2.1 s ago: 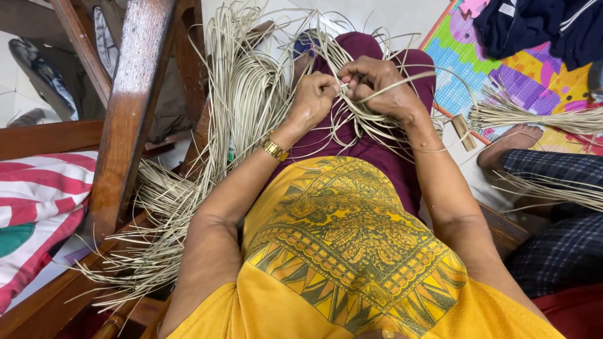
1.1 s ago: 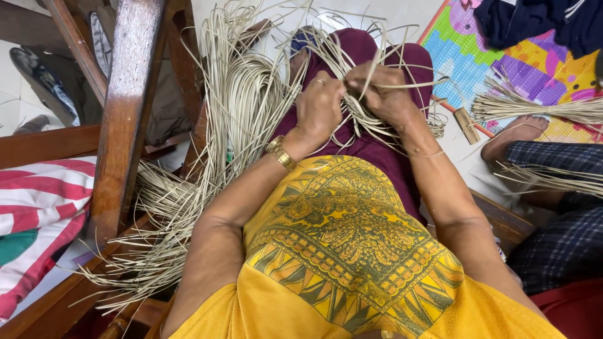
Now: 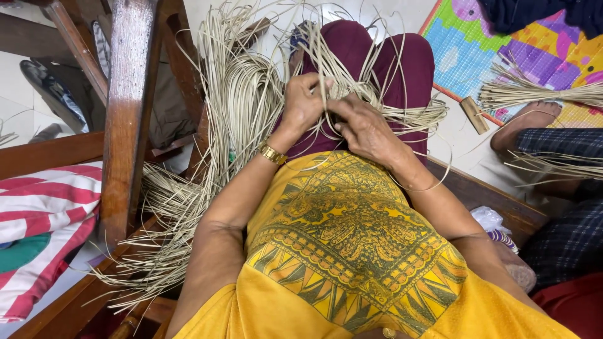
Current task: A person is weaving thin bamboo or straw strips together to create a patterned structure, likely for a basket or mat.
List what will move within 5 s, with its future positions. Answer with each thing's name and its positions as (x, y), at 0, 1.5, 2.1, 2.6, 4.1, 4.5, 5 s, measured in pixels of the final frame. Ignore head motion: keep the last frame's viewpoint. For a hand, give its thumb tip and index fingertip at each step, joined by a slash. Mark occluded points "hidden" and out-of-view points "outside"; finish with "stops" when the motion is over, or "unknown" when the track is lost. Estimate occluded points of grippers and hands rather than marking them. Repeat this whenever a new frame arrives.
woven straw piece with loose strips: (337, 94) (297, 28) (305, 30) (290, 22) (343, 57) (348, 63) (374, 61)
cylindrical wooden mold block: (514, 268) (514, 268) (514, 268) (514, 268) (532, 269) (531, 269) outside
purple striped ring with plastic wrap: (499, 235) (499, 235) (499, 235) (499, 235) (451, 223) (459, 223) (481, 222)
left hand: (324, 82)/(326, 92) (273, 21)/(267, 46) (281, 17)/(271, 33) outside/(264, 20) (343, 29)/(323, 39) (340, 40)/(321, 49) (361, 47)/(344, 67)
right hand: (337, 118)/(324, 105) (458, 69)/(461, 56) (539, 158)/(529, 151) unknown

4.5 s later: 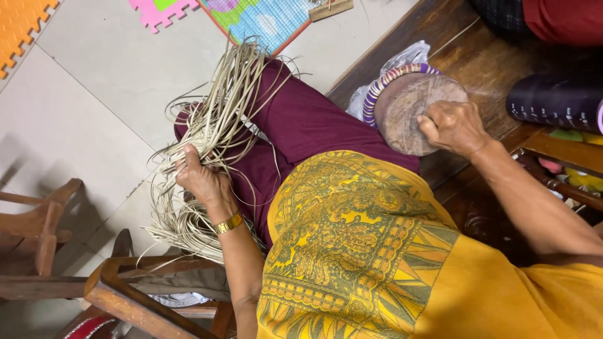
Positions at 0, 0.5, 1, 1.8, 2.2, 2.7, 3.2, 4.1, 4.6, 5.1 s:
woven straw piece with loose strips: (205, 139) (205, 125) (157, 133) (68, 170) (150, 167) (197, 152) (220, 120) (243, 124) (245, 124) (281, 136)
cylindrical wooden mold block: (419, 113) (426, 92) (311, 93) (231, 138) (253, 119) (198, 128) (196, 124) (189, 149) stops
left hand: (182, 147)/(187, 161) (190, 132)/(198, 157) (136, 141)/(149, 135) (73, 161)/(23, 163) (119, 182)/(130, 170) (176, 170)/(182, 155) (207, 130)/(214, 124) (223, 131)/(227, 127) (243, 126)/(216, 123) (274, 137)/(239, 131)
right hand: (422, 114)/(439, 121) (451, 81)/(450, 89) (352, 64)/(359, 82) (291, 75)/(296, 76) (327, 89)/(324, 88) (296, 88)/(282, 90) (281, 105)/(258, 117) (246, 102)/(237, 91) (250, 124)/(229, 103) (281, 119)/(272, 114)

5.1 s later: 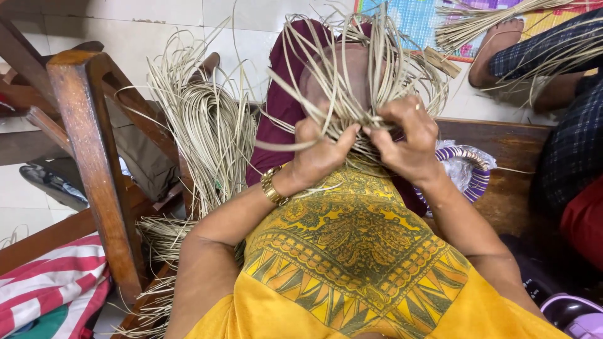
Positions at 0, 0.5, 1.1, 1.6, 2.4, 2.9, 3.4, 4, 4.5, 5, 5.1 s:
woven straw piece with loose strips: (364, 130) (349, 133) (356, 91) (356, 95) (350, 96) (349, 96) (349, 96) (346, 93) (345, 88) (348, 92) (352, 91)
left hand: (354, 125)/(341, 93) (346, 125)/(338, 108) (344, 89)/(325, 63) (346, 94)/(332, 69) (341, 96)/(330, 69) (339, 99)/(325, 70) (341, 94)/(322, 60) (338, 87)/(318, 58) (323, 93)/(322, 91) (325, 86)/(324, 87) (323, 87)/(322, 90)
right hand: (375, 119)/(381, 110) (358, 124)/(363, 120) (362, 80)/(366, 53) (361, 91)/(364, 63) (357, 90)/(357, 67) (358, 89)/(356, 70) (353, 87)/(354, 62) (358, 87)/(342, 79) (335, 96)/(348, 75) (342, 109)/(355, 84) (350, 115)/(357, 97)

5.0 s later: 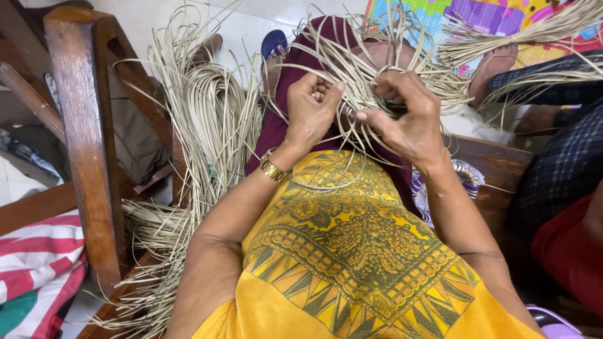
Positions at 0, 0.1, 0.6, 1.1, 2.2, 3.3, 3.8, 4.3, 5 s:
woven straw piece with loose strips: (363, 94) (365, 93) (369, 99) (373, 100) (365, 101) (371, 104) (376, 105) (379, 108) (371, 100)
left hand: (338, 84)/(336, 84) (336, 85)/(334, 88) (351, 98)/(334, 85) (355, 104)/(341, 86) (352, 79)/(343, 76) (364, 94)/(356, 91) (363, 94)/(358, 91) (364, 96)/(358, 93) (368, 101)/(361, 84)
right hand: (355, 111)/(372, 87) (362, 118)/(372, 101) (366, 128)/(367, 119) (400, 85)/(395, 82) (385, 90)/(390, 87) (395, 97)/(391, 110) (407, 122)/(400, 138) (388, 129)/(398, 142) (384, 109)/(384, 107)

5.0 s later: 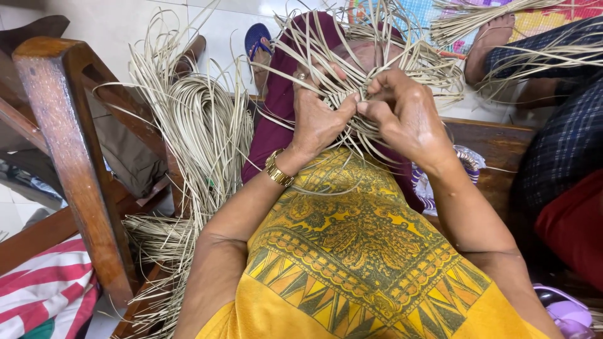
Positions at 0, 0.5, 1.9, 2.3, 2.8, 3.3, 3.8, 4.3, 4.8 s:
woven straw piece with loose strips: (358, 94) (366, 99) (344, 98) (339, 97) (338, 97) (340, 100) (341, 98) (339, 98) (342, 94)
left hand: (355, 95)/(346, 78) (357, 96)/(338, 74) (350, 106)/(330, 85) (351, 106)/(332, 83) (350, 108)/(332, 84) (328, 110)/(328, 97) (327, 93)/(330, 94) (322, 85)/(331, 94) (329, 84)/(333, 90)
right hand: (372, 102)/(371, 100) (385, 80)/(381, 80) (360, 85)/(359, 88) (348, 89)/(350, 91) (344, 88)/(350, 92) (346, 88)/(352, 91) (342, 90)/(349, 89) (343, 92)/(348, 97) (352, 94)/(352, 98)

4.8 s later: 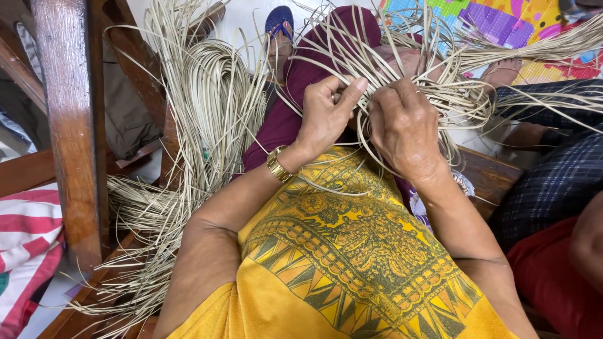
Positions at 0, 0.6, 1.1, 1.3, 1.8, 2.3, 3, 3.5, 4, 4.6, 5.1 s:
left hand: (359, 83)/(360, 90) (355, 81)/(356, 97) (348, 103)/(354, 100) (354, 100)/(357, 99) (362, 102)/(362, 98) (348, 86)/(352, 97) (358, 86)/(361, 88) (362, 69)/(363, 74) (359, 90)/(357, 85) (358, 93)/(359, 91) (349, 78)/(353, 82)
right hand: (379, 98)/(377, 102) (386, 102)/(379, 109) (386, 105)/(374, 112) (380, 105)/(371, 110) (377, 104)/(374, 108) (377, 107)/(373, 115) (380, 96)/(377, 102) (373, 105)/(366, 86) (373, 103)/(366, 87) (370, 105)/(374, 90) (366, 103)/(373, 98)

